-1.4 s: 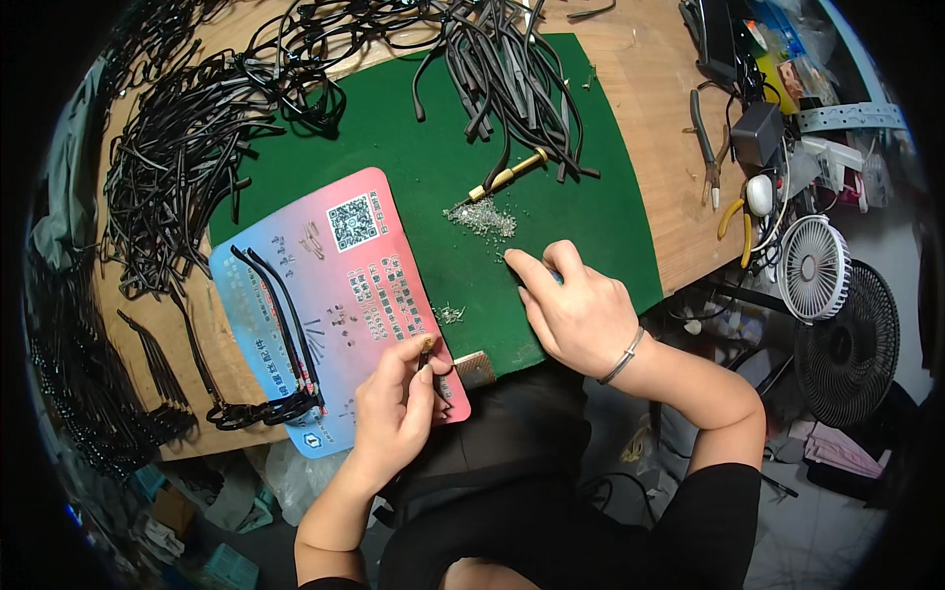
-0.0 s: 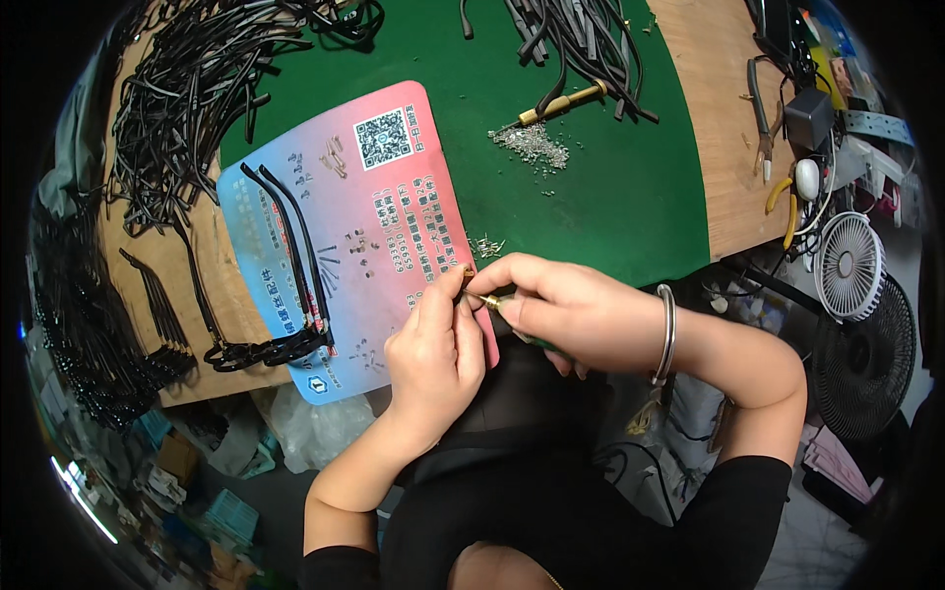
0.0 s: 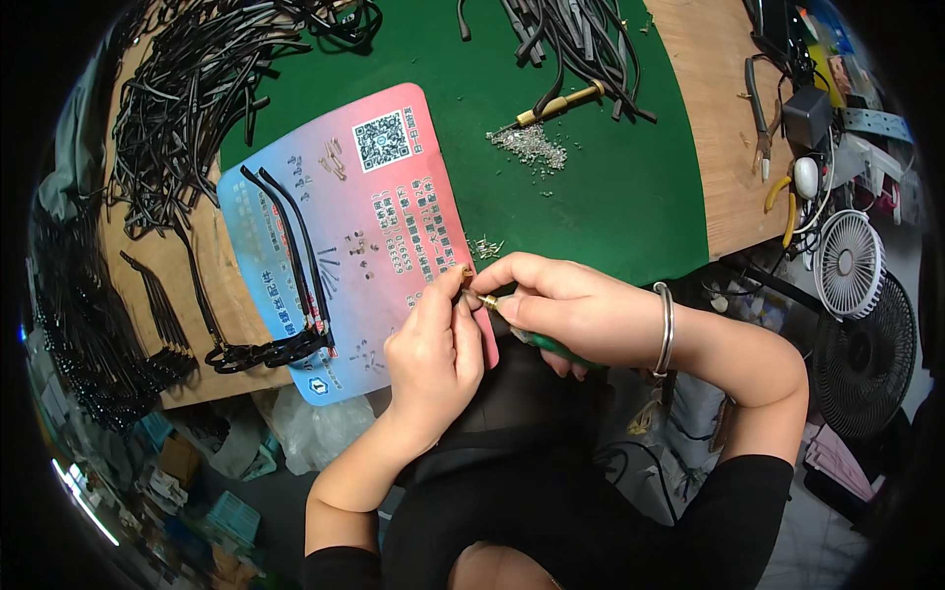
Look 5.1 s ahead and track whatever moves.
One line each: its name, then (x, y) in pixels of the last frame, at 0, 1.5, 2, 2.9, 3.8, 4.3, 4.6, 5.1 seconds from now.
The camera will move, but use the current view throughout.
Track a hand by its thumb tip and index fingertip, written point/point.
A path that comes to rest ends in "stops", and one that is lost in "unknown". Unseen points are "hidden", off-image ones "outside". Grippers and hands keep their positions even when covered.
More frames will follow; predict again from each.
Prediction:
small brass screwdriver with blue-green grip: (534, 336) (591, 278) (729, 133) (585, 286) (553, 281) (601, 228) (601, 227) hidden
black eyeglass temple arm: hidden hidden (466, 10) (510, 339) (493, 332) (467, 306) (447, 320) (434, 309)
left hand: (460, 299)/(459, 266) (542, 46)/(517, 17) (468, 25)/(462, 0) (508, 347)/(522, 311) (487, 339)/(506, 301) (470, 306)/(482, 267) (453, 322)/(463, 286) (450, 301)/(457, 274)
right hand: (504, 305)/(478, 294) (569, 290)/(560, 254) (733, 156)/(735, 155) (552, 331)/(556, 321) (534, 312)/(544, 253) (576, 252)/(564, 205) (576, 250)/(562, 201) (552, 293)/(532, 256)

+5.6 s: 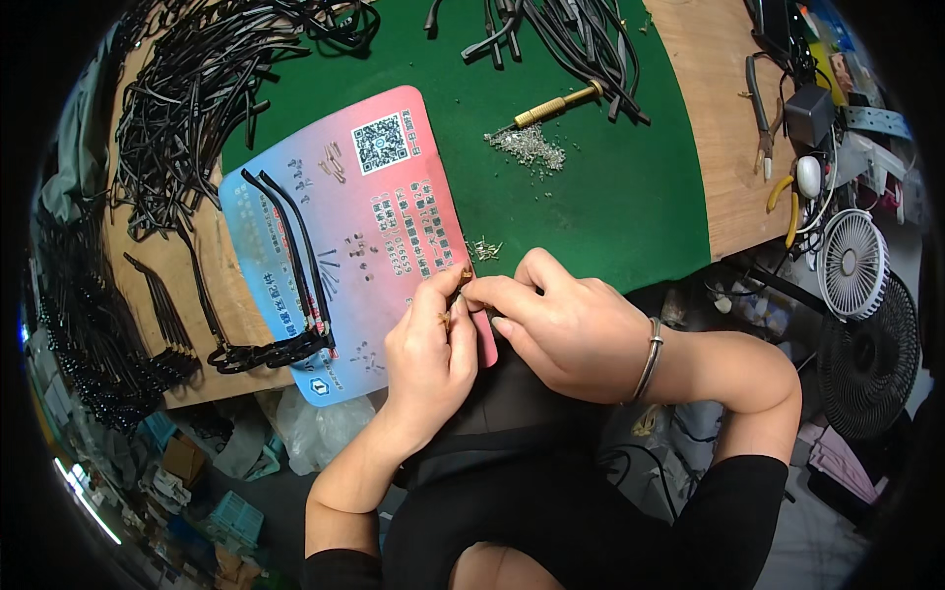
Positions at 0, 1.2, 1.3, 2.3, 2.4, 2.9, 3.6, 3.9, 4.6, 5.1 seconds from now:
small brass screwdriver with blue-green grip: hidden (572, 239) (556, 243) outside (511, 59) (515, 342) (564, 267) (558, 256) (539, 254) hidden
black eyeglass frame front: hidden hidden hidden hidden hidden (451, 309) (455, 361) (453, 366) (453, 363) (440, 367)
black eyeglass temple arm: hidden hidden hidden (449, 325) (439, 340) (448, 328) (498, 329) (491, 335) (491, 333) (482, 344)
black eyeglass temple arm: (449, 308) (398, 226) (395, 228) (353, 257) (350, 285) (320, 291) (387, 338) (391, 346) (391, 347) (354, 309)
left hand: (459, 301)/(458, 266) (421, 240)/(412, 188) (425, 246)/(440, 211) (418, 269)/(412, 271) (405, 279)/(399, 275) (406, 263)/(404, 255) (412, 294)/(431, 266) (422, 295)/(435, 271) (430, 291)/(442, 268) (415, 296)/(432, 273)
right hand: (506, 330)/(493, 299) (565, 264)/(550, 215) (562, 266)/(548, 219) outside (513, 82)/(518, 65) (503, 353)/(510, 320) (555, 297)/(547, 237) (543, 283)/(512, 240) (539, 276)/(498, 234) (496, 318)/(467, 287)

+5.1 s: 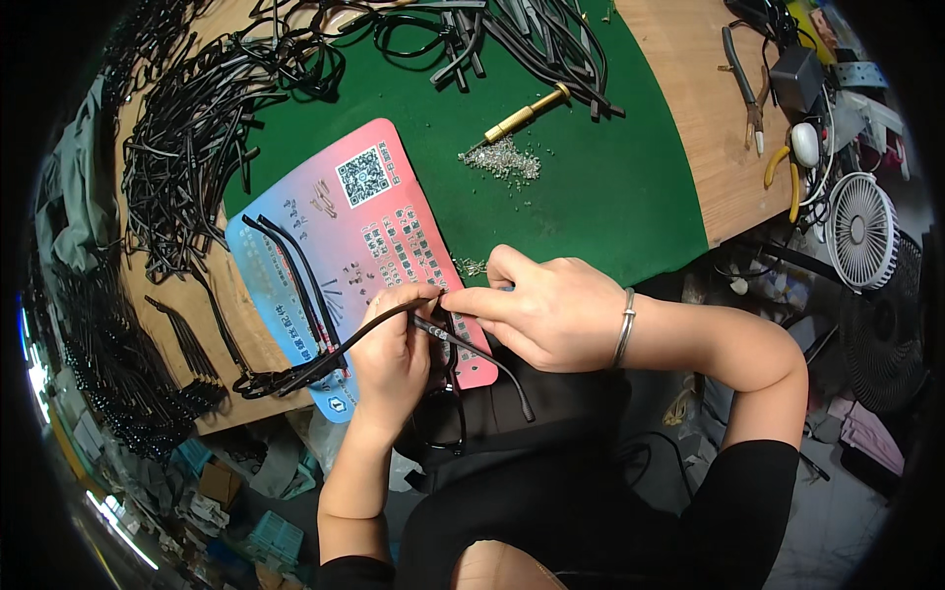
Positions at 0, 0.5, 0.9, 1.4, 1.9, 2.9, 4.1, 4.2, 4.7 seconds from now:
small brass screwdriver with blue-green grip: hidden hidden hidden (495, 281) (517, 276) (562, 266) (527, 328) (513, 329) (501, 326)
black eyeglass frame front: (444, 379) (452, 376) (454, 378) (456, 373) (461, 369) (425, 287) (410, 270) (417, 271) (422, 268)
black eyeglass temple arm: (483, 354) (487, 350) (488, 349) (486, 347) (493, 341) (457, 466) (409, 442) (414, 439) (428, 437)
black eyeglass temple arm: (359, 332) (362, 337) (365, 340) (357, 323) (357, 329) (322, 252) (275, 211) (280, 214) (294, 205)
left hand: (415, 314)/(428, 291) (417, 308)/(430, 287) (424, 308)/(431, 288) (416, 302)/(424, 285) (418, 295)/(420, 280) (473, 391)/(462, 385) (458, 359)/(442, 355) (456, 356)/(445, 355) (453, 352)/(443, 354)
right hand: (490, 329)/(460, 302) (494, 321)/(455, 299) (494, 324)/(454, 299) (497, 302)/(460, 279) (499, 304)/(474, 273) (552, 294)/(516, 255) (520, 353)/(484, 340) (514, 356)/(475, 345) (516, 350)/(472, 332)

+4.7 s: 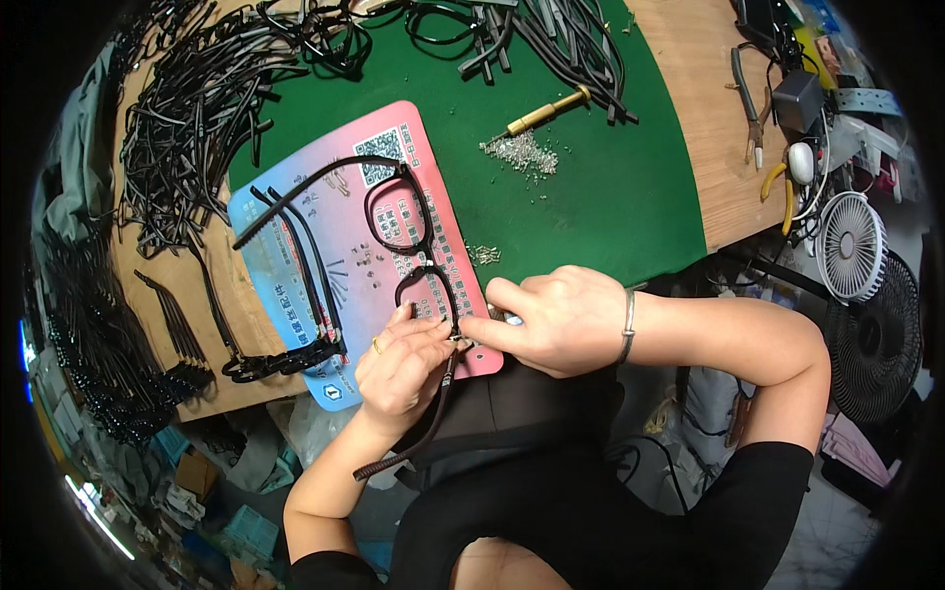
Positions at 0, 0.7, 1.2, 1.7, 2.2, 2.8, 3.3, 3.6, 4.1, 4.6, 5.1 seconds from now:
small brass screwdriver with blue-green grip: (509, 317) (524, 301) (545, 287) (548, 284) (517, 389) (584, 276) (610, 272) (727, 81) (743, 167) (554, 297) (556, 228)
black eyeglass frame front: (428, 257) (405, 276) (303, 472) (263, 359) stops
black eyeglass temple arm: (430, 428) (278, 315) (226, 396) (197, 304) (197, 304) hidden hidden hidden hidden hidden hidden
black eyeglass temple arm: (307, 180) (296, 155) (274, 425) (211, 296) (211, 296) hidden hidden hidden hidden hidden hidden
black eyeglass temple arm: hidden hidden hidden hidden hidden hidden (119, 128) (321, 340) (397, 333) (516, 349) (518, 343)
left hand: (458, 342)/(448, 343) (431, 364)/(391, 359) (281, 481)/(266, 465) (405, 350)/(399, 314) (514, 424)/(511, 422) (213, 166)/(208, 165) (114, 146)/(119, 140) (266, 347)/(228, 308) (399, 338)/(403, 310) (513, 362)/(525, 331) (512, 357)/(524, 331)
right hand: (522, 342)/(481, 322) (539, 325)/(517, 289) (546, 302)/(530, 274) (549, 306)/(540, 281) (493, 421)/(496, 397) (556, 294)/(560, 260) (589, 285)/(589, 257) (728, 97)/(727, 100) (726, 174)/(724, 169) (531, 345)/(540, 327) (541, 258)/(560, 235)

